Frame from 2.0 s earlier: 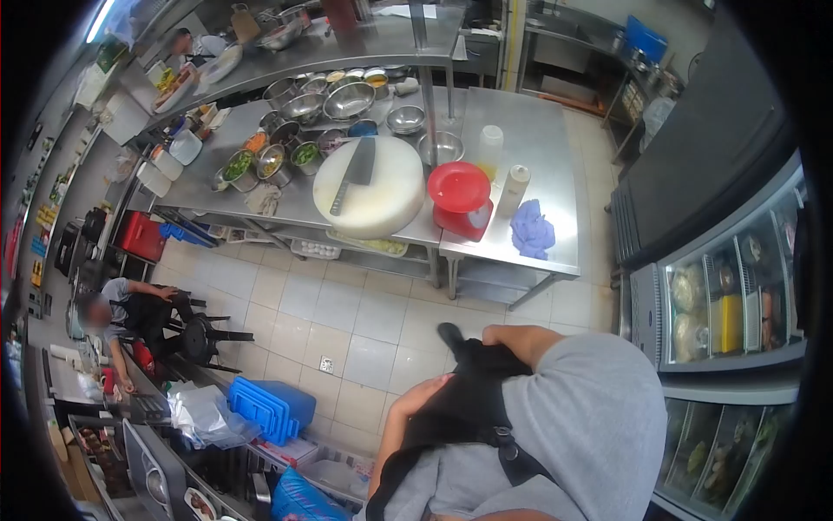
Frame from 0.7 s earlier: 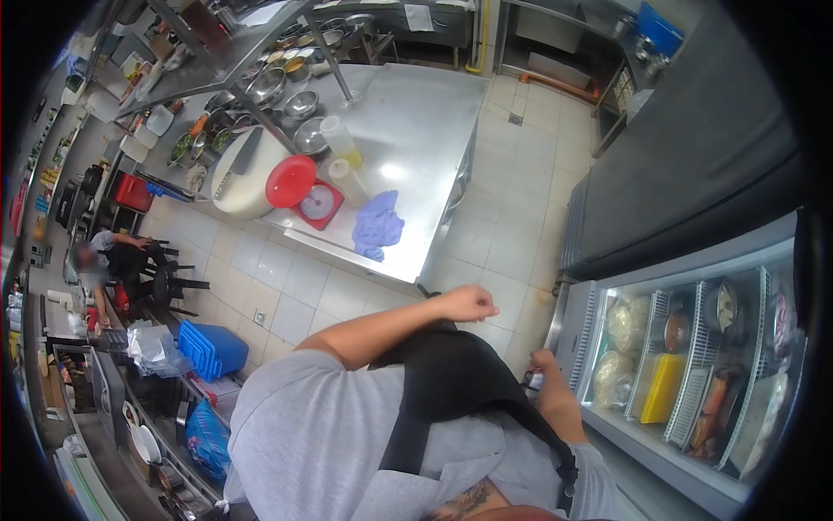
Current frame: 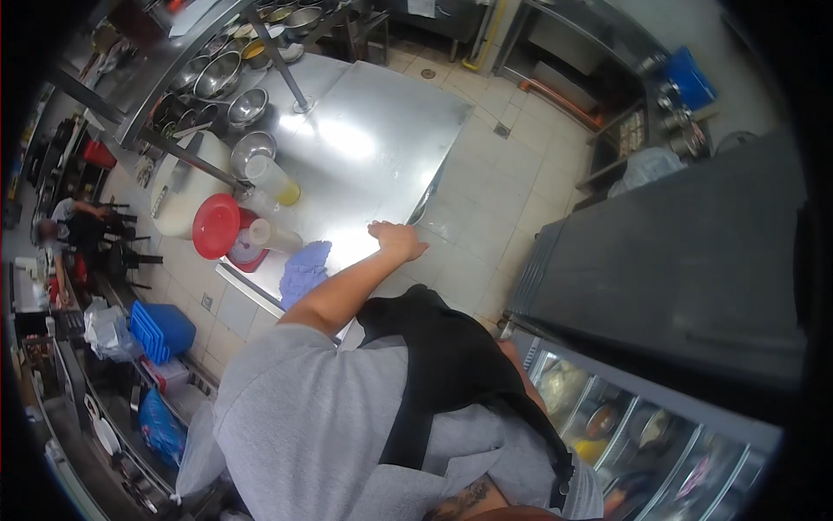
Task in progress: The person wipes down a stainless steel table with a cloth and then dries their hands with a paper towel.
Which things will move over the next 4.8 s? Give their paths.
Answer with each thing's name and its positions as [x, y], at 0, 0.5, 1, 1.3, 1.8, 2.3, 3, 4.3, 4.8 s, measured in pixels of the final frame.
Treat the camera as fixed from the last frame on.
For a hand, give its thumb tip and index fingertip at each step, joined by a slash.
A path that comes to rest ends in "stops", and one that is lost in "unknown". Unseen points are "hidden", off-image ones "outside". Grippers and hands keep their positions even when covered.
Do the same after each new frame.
left hand: [427, 249]/[399, 235] [417, 216]/[409, 220] [418, 213]/[403, 216] [414, 207]/[403, 215] [326, 281]/[325, 285] [329, 274]/[323, 286] [293, 342]/[300, 355] [292, 327]/[308, 336] [304, 249]/[276, 263]
right hand: [491, 347]/[491, 348] [514, 260]/[512, 263] [517, 178]/[514, 181] [496, 129]/[492, 130] [390, 89]/[387, 84] [388, 87]/[388, 86] [434, 83]/[445, 96] [424, 111]/[432, 95] unknown

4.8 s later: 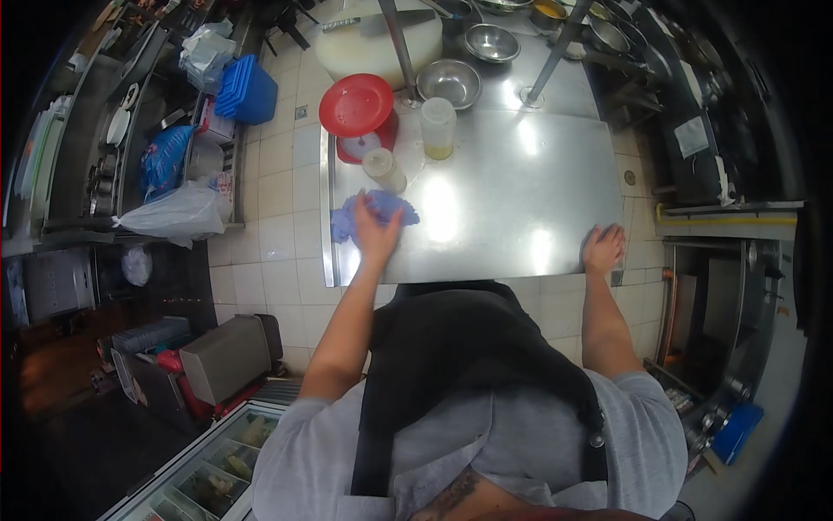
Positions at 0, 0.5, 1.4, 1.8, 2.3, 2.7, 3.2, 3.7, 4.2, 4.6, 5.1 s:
blue-purple cloth: [377, 210] [377, 210] [377, 210] [377, 210] [357, 221] [382, 195] [426, 171] [432, 153] [633, 192] [650, 287] [588, 173]
beige squeeze bottle: [384, 169] [408, 124] [406, 92] stops
clear squeeze bottle of yellow oil: [437, 129] [442, 129] [435, 99] stops
left hand: [397, 212]/[366, 194] [453, 157]/[398, 139] [483, 105]/[473, 105] [468, 161]/[460, 157] [408, 199]/[394, 180] [397, 206]/[380, 182] [386, 209]/[376, 197] [362, 269]/[353, 258] [421, 289]/[414, 281] [437, 300]/[431, 298] [402, 355]/[404, 360]

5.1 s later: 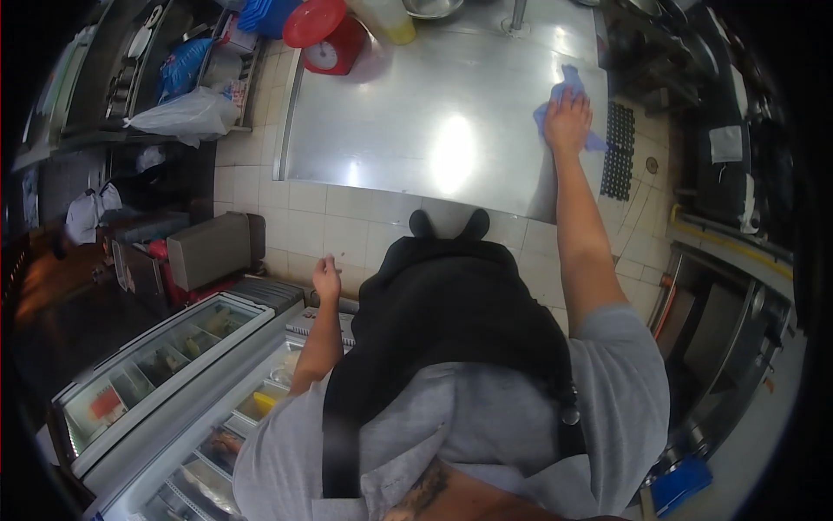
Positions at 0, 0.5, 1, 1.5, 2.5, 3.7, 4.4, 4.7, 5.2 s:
blue-purple cloth: [565, 112] [376, 139] [585, 158] [431, 113] [520, 111] [355, 157] [570, 190] [426, 153] [314, 90]
left hand: [329, 256]/[334, 263] [338, 294]/[345, 300] [309, 283]/[314, 284] [293, 256]/[298, 257] [333, 256]/[335, 257] [336, 272]/[335, 274] [321, 249]/[324, 255] [320, 259]/[326, 263] [331, 310]/[337, 312]
right hand: [553, 101]/[571, 88] [365, 163]/[356, 141] [579, 152]/[603, 157] [436, 118]/[443, 102] [514, 127]/[523, 113] [359, 185]/[351, 165] [562, 204]/[569, 192] [413, 184]/[420, 162] [308, 115]/[306, 98]

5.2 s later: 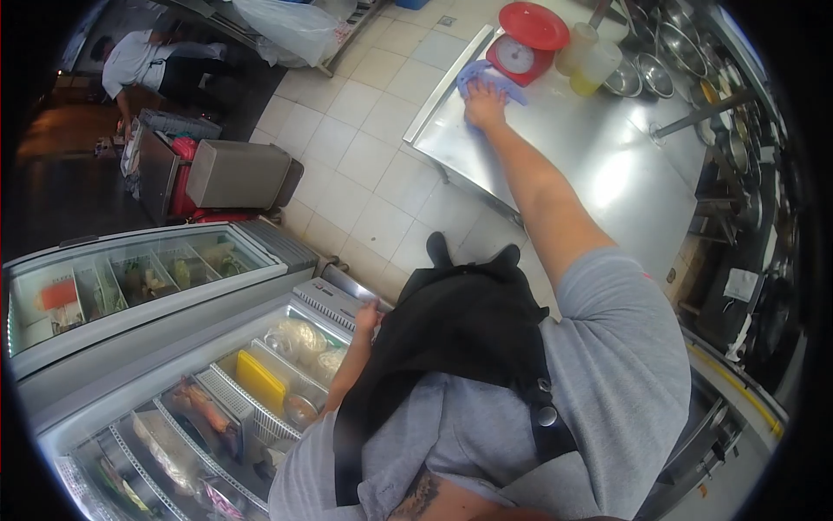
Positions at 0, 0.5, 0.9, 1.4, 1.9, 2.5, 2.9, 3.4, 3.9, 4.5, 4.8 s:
blue-purple cloth: [484, 79] [388, 185] [461, 148] [658, 245] [582, 163] [666, 228] [662, 225] [667, 226] [669, 225] [626, 234] [680, 205]
left hand: [378, 298]/[379, 301] [381, 305]/[381, 306] [386, 298]/[382, 295] [387, 249]/[385, 254] [404, 243]/[399, 248] [400, 259]/[393, 259] [408, 235]/[405, 241] [400, 262]/[391, 263] [410, 243]/[405, 247] [407, 245]/[401, 249] [407, 250]/[401, 251]
right hand: [467, 99]/[470, 82] [399, 168]/[393, 158] [448, 162]/[442, 145] [658, 259]/[665, 252] [558, 166]/[565, 156] [660, 226]/[664, 222] [651, 222]/[657, 218] [660, 223]/[664, 217] [664, 221]/[665, 220] [616, 247]/[617, 234] [676, 203]/[678, 200]

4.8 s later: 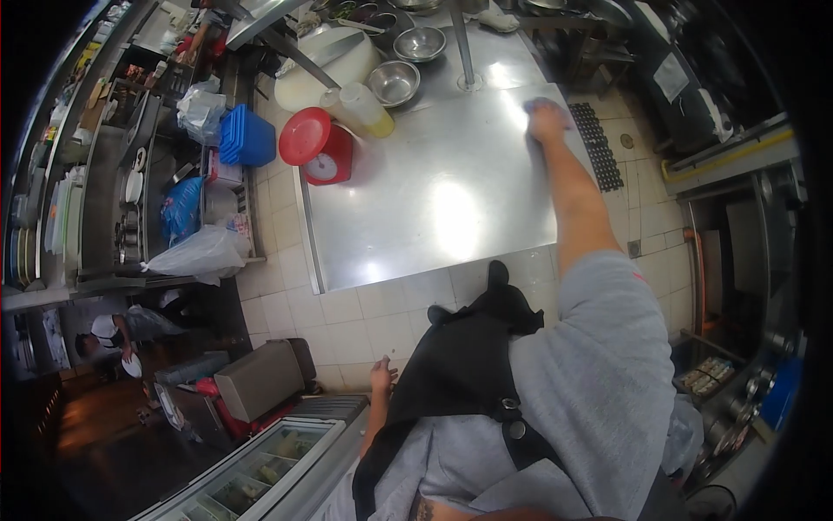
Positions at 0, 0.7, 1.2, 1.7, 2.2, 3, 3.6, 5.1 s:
blue-purple cloth: [540, 108] [530, 93] [488, 230] [564, 120] [490, 109] [533, 102] [529, 97] [330, 244]
left hand: [387, 356]/[388, 359] [401, 366]/[399, 366] [402, 356]/[398, 354] [406, 352]/[401, 346] [410, 362]/[411, 365] [402, 346]/[404, 350] [409, 350]/[410, 357] [365, 374]/[366, 376]
right hand: [534, 111]/[535, 106] [521, 98]/[523, 90] [490, 252]/[474, 238] [554, 128]/[555, 114] [490, 112]/[482, 105] [527, 109]/[524, 99] [532, 106]/[527, 95] [303, 241]/[320, 218]

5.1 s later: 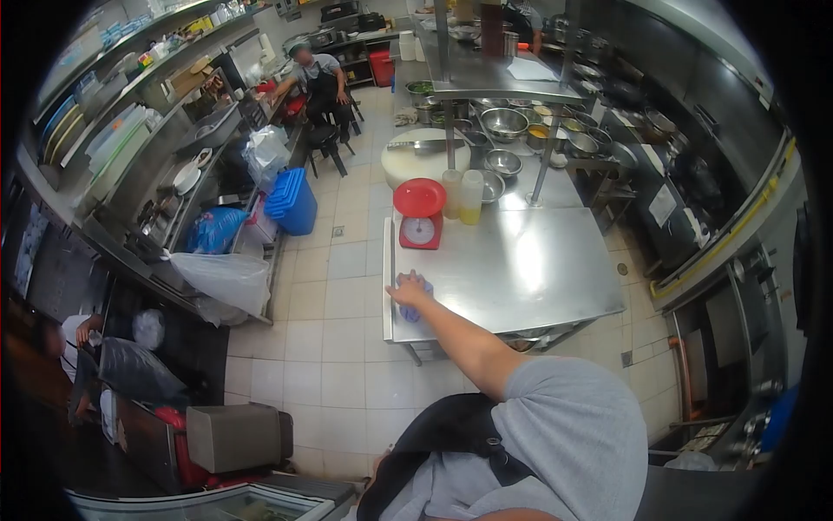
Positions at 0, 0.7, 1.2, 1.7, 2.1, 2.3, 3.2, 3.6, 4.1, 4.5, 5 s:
white paper towel: hidden [521, 70] [528, 68] [498, 38] [337, 289] [333, 284] [335, 279] [275, 294] [326, 291] [328, 315] [309, 311]
left hand: [393, 443]/[390, 447] [372, 409]/[378, 416] [386, 416]/[392, 427] [311, 344]/[319, 335] [306, 286]/[321, 273] [300, 289]/[313, 270] [327, 284]/[316, 256] [249, 302]/[253, 278] [303, 310]/[315, 287] [338, 304]/[344, 298] [274, 312]/[282, 287]
right hand: [385, 288]/[402, 276] [532, 82]/[525, 73] [540, 62]/[540, 61] [511, 44]/[509, 47] [337, 319]/[321, 290] [346, 318]/[325, 301] [344, 238]/[325, 222] [324, 337]/[288, 310] [324, 310]/[293, 304] [340, 266]/[312, 302] [345, 301]/[309, 284]

